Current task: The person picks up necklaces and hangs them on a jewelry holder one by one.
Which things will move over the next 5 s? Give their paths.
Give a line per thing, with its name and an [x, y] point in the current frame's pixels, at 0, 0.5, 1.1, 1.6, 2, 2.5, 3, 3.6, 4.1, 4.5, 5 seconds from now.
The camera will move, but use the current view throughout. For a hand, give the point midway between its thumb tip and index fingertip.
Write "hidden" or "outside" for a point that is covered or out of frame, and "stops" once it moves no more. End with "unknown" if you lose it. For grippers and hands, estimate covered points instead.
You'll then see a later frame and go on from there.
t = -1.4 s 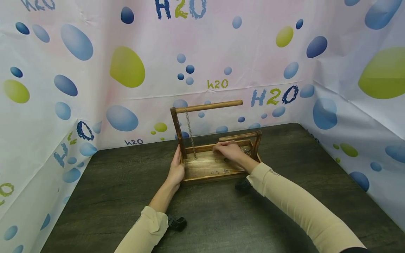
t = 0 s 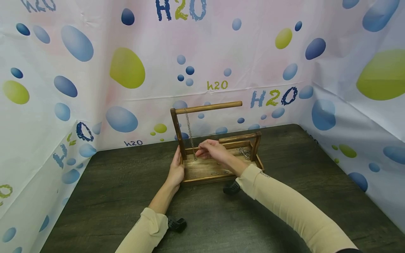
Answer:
thin silver necklace with round pendant: hidden [208, 161] [196, 153] [202, 146] [203, 138] [203, 131] [206, 126] [212, 122] [222, 118] [231, 116] [243, 113]
right hand: [198, 146] [191, 146] [192, 132] [193, 123] [194, 116] [195, 109] [196, 101] [205, 96] [217, 94] [227, 91] [239, 87]

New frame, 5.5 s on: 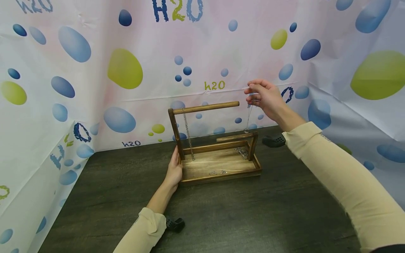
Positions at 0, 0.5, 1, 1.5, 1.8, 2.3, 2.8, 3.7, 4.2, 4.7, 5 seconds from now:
thin silver necklace with round pendant: [249, 112] [258, 109] [265, 108] [256, 110] [251, 110] [238, 114] [237, 115] [227, 116] [217, 122] [213, 122] [207, 123]
right hand: [248, 84] [259, 80] [265, 79] [257, 82] [249, 84] [236, 89] [233, 89] [221, 93] [211, 99] [205, 100] [200, 102]

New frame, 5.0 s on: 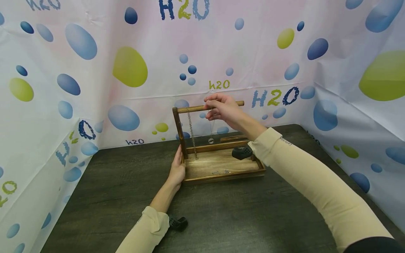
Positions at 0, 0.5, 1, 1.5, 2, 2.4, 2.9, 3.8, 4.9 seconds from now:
thin silver necklace with round pendant: [211, 122] [209, 123] [209, 126] [208, 130] [208, 131] [214, 129] [213, 133] stops
right hand: [205, 101] [201, 100] [201, 104] [200, 113] [202, 118] [211, 117] [214, 116] [220, 118] [206, 149]

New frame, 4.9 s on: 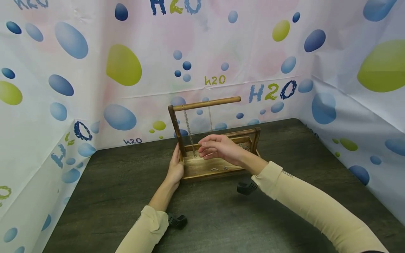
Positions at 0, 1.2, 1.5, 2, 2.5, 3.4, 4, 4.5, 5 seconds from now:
right hand: [200, 144] [235, 144] [238, 145] [234, 149] [237, 147] [233, 154] [233, 154] [235, 153] [235, 155]

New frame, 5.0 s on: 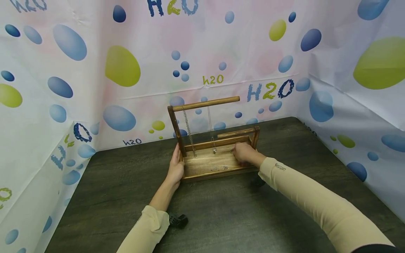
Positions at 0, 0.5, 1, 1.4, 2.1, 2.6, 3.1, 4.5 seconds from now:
silver link chain necklace with dark charm: hidden hidden [228, 150] [223, 155] [217, 159] [214, 163] [207, 156] [205, 129]
right hand: [234, 154] [229, 147] [225, 144] [219, 144] [209, 148] [201, 149] [196, 139] [192, 104]

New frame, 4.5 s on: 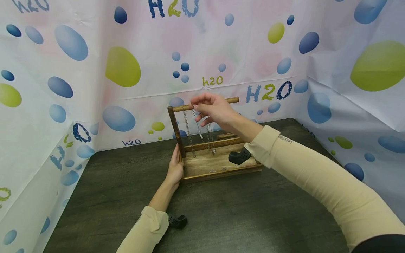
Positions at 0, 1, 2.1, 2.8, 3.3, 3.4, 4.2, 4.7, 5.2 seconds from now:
silver link chain necklace with dark charm: [204, 129] [209, 118] [237, 113] [247, 111] [244, 114] [242, 115] [227, 119] [220, 121] [216, 122]
right hand: [192, 104] [202, 92] [234, 83] [245, 83] [240, 85] [238, 86] [222, 93] [214, 95] [211, 96]

